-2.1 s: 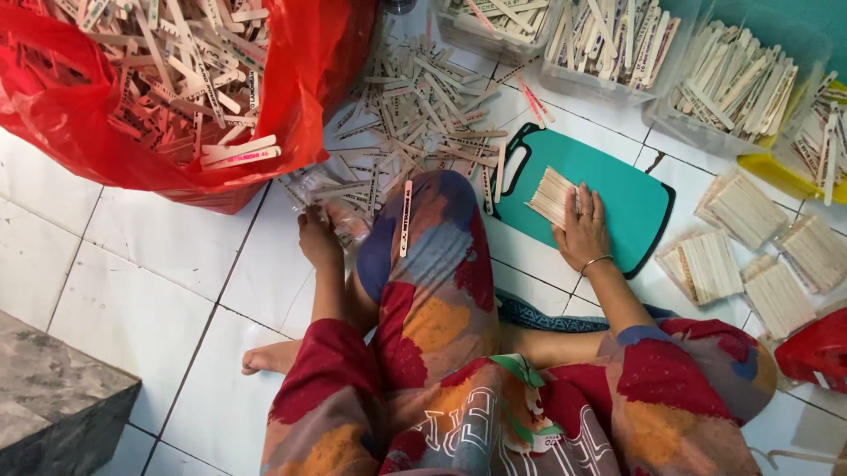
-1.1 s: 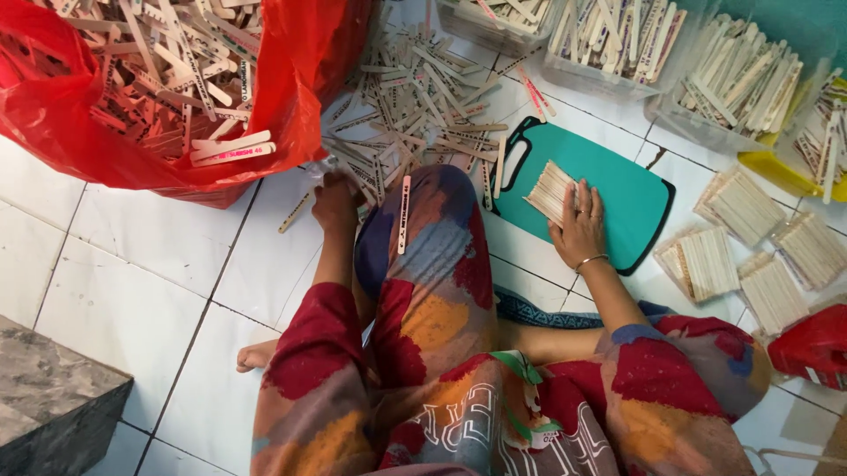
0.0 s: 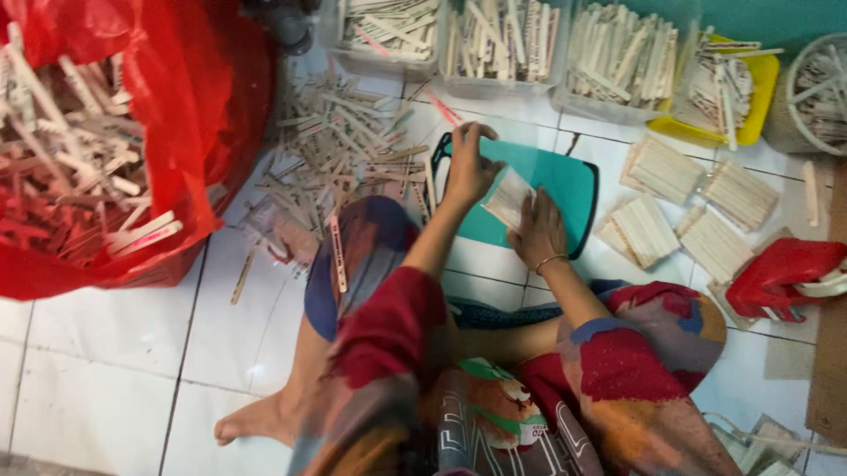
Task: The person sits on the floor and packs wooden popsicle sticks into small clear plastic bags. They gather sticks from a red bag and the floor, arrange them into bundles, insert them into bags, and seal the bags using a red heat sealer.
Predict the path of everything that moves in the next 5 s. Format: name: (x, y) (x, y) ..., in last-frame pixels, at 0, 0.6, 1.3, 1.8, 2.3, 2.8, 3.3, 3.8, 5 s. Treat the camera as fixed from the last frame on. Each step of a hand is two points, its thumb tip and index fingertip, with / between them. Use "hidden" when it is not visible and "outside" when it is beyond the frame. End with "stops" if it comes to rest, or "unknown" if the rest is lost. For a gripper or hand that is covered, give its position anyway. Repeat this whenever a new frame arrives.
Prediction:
bundle of plain wooden popsicle sticks: (510, 200) (509, 197) (537, 190) (541, 190) (527, 196) (519, 227) (523, 209) (519, 203) (509, 206)
small clear plastic bag: (503, 143) (484, 168) (479, 168) (482, 174) (483, 172) (494, 178) (504, 196) (504, 199) (486, 203)
left hand: (504, 165)/(495, 136) (479, 177)/(475, 187) (481, 202)/(482, 188) (489, 215)/(494, 210) (488, 191)/(479, 198) (495, 206)/(494, 208) (487, 212)/(496, 208) (489, 213)/(496, 208) (500, 229)/(513, 195)
right hand: (508, 231)/(527, 192) (507, 227)/(518, 188) (531, 219)/(536, 184) (533, 216)/(531, 189) (531, 232)/(540, 188) (524, 257)/(525, 215) (521, 235)/(530, 198) (516, 229)/(525, 192) (514, 219)/(525, 201)

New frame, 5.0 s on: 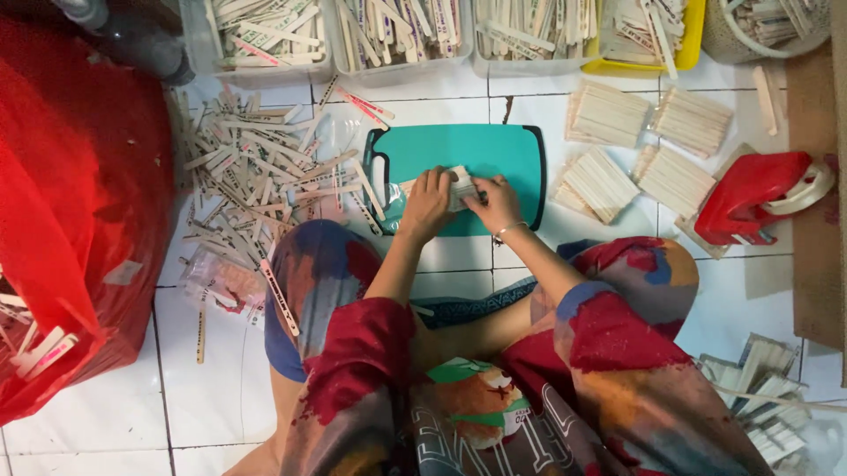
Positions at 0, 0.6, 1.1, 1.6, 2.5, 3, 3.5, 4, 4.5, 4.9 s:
bundle of plain wooden popsicle sticks: (454, 189) (466, 195) (476, 191) (460, 186) (445, 177) (439, 180) stops
small clear plastic bag: (429, 192) (436, 201) (448, 195) (446, 191) (450, 177) (443, 180) stops
left hand: (450, 215)/(452, 179) (473, 219)/(465, 182) (458, 225)/(459, 174) (465, 215)/(458, 171) (458, 193)/(460, 163) (456, 191)/(457, 161) (469, 202)/(467, 170) (466, 199)/(463, 160) stops
right hand: (462, 201)/(469, 180) (477, 179)/(466, 165) (494, 168)/(494, 160) (469, 179)/(477, 168) (492, 170)/(491, 159) (486, 186)/(484, 174) (489, 163)/(500, 151) (535, 30)/(544, 22) (571, 4)/(576, 16) outside

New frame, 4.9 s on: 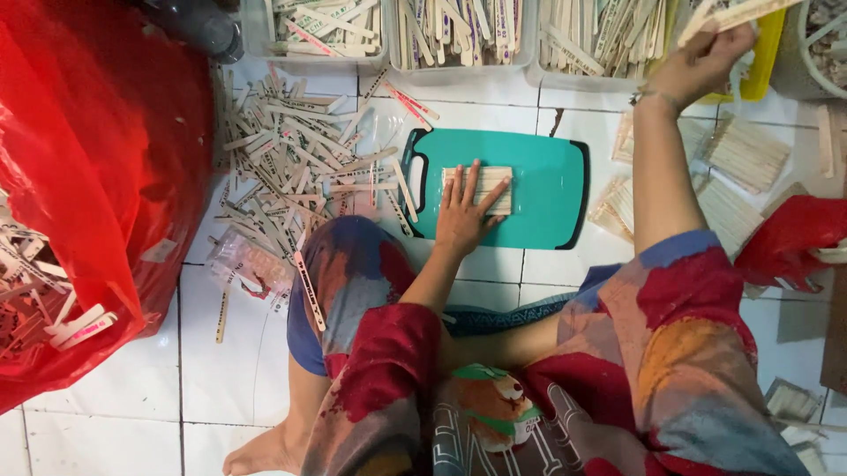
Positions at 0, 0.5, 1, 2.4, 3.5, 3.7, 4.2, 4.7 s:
handful of printed popsicle sticks: (732, 16) (527, 129) stops
single printed popsicle stick: hidden hidden (556, 131) (527, 209) (540, 207) (530, 206) (509, 187) (502, 188)
left hand: (504, 217)/(505, 178) (501, 221)/(508, 184) (498, 223)/(489, 174) (497, 222)/(487, 176) (502, 224)/(483, 173) (502, 231)/(483, 175) (502, 242)/(498, 185) (503, 239)/(503, 190)
right hand: (721, 27)/(730, 19) (547, 145)/(544, 133) (566, 154)/(565, 144) (557, 206)/(554, 207) (565, 209)/(552, 199) (531, 210)/(533, 203) (521, 191)/(535, 188) (508, 190)/(527, 172)

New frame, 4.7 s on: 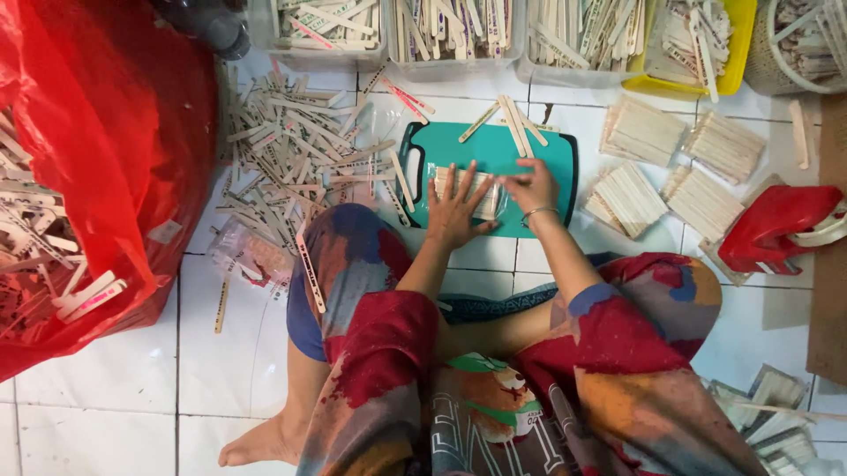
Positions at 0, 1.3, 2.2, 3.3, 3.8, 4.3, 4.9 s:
single printed popsicle stick: (402, 180) (402, 180) (405, 169) (483, 149) (513, 196) (499, 205) (492, 206)
left hand: (494, 225)/(494, 177) (477, 191)/(485, 168) (473, 185)/(479, 155) (471, 193)/(470, 164) (472, 196)/(469, 165) (477, 208)/(476, 171) (476, 212)/(476, 174)
right hand: (499, 178)/(517, 162) (386, 206)/(371, 188) (411, 177)/(415, 169) (484, 152)/(481, 143) (511, 199)/(505, 193) (501, 205)/(500, 203) (503, 212)/(499, 208)

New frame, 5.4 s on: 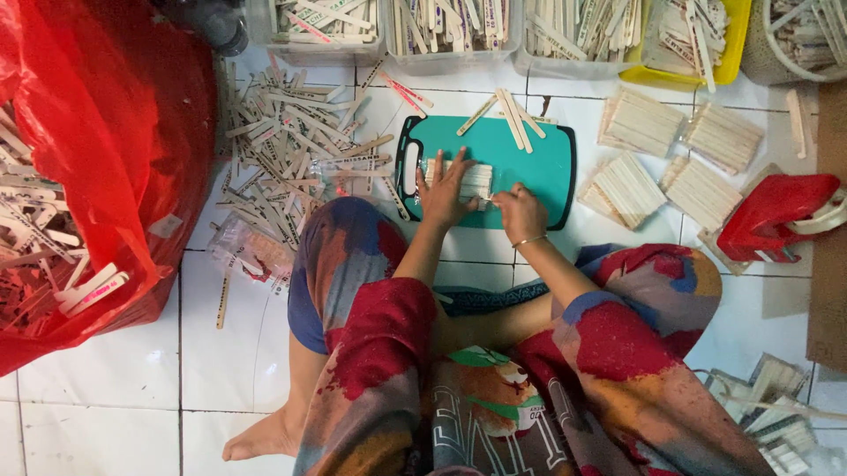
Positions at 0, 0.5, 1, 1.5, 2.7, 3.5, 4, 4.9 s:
bundle of plain wooden popsicle sticks: (459, 182) (459, 184) (462, 184) (502, 190) (492, 292) (504, 256) (468, 185) (469, 189)
small clear plastic bag: (463, 182) (463, 184) (466, 184) (503, 189) (492, 289) (505, 253) (468, 185) (471, 189)
single printed popsicle stick: (396, 197) (396, 197) (396, 197) (396, 197) (396, 197) (396, 197) (400, 198) (479, 200)
left hand: (476, 204)/(475, 165) (475, 192)/(477, 161) (481, 214)/(479, 160) (508, 183)/(502, 162) (478, 282)/(479, 281) (499, 250)/(499, 250) (480, 200)/(482, 187) (481, 208)/(482, 177)
right hand: (497, 203)/(492, 201) (516, 198)/(516, 197) (507, 200)/(509, 194) (526, 189)/(531, 158) (504, 286)/(504, 283) (517, 260)/(519, 245) (405, 205)/(410, 201) (400, 195)/(403, 198)

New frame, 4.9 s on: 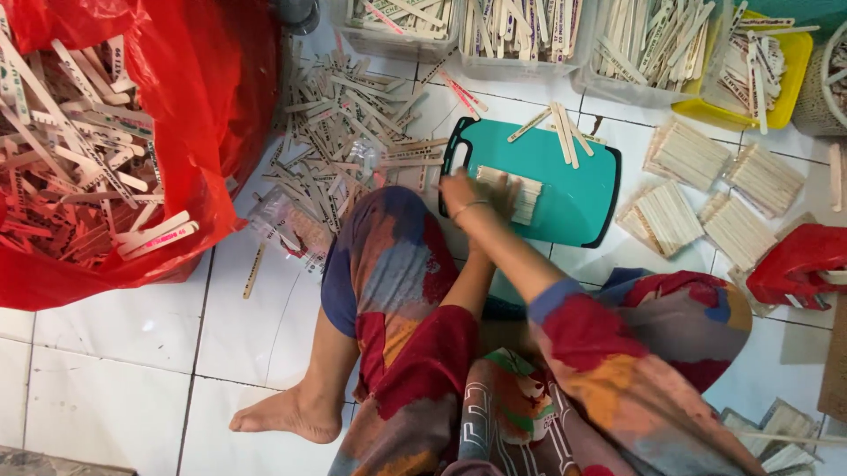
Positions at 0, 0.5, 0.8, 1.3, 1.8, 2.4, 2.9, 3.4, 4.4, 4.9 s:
bundle of plain wooden popsicle sticks: (508, 194) (509, 192) (509, 193) (511, 193) (512, 192) (512, 194) (510, 191) (513, 192) (530, 257) (518, 255)
small clear plastic bag: (511, 194) (512, 192) (512, 193) (513, 194) (514, 193) (514, 194) (514, 192) (517, 193) (531, 256) (519, 254)
single printed popsicle stick: (521, 205) (568, 213) (561, 211) (546, 214) (541, 213) (535, 212) (558, 213) (544, 210) hidden hidden
left hand: (517, 214)/(523, 185) (521, 209)/(514, 172) (520, 209)/(513, 171) (522, 213)/(520, 171) (525, 211)/(522, 171) (521, 216)/(525, 173) (516, 202)/(520, 171) (519, 206)/(523, 171) (530, 264)/(533, 255) (511, 263)/(518, 246)
right hand: (445, 189)/(446, 193) (575, 219)/(564, 210) (553, 214)/(553, 207) (546, 216)/(544, 212) (543, 214)/(542, 213) (531, 206)/(541, 209) (579, 216)/(580, 217) (544, 213)/(548, 214) (544, 266)/(557, 258) (533, 267)/(535, 254)

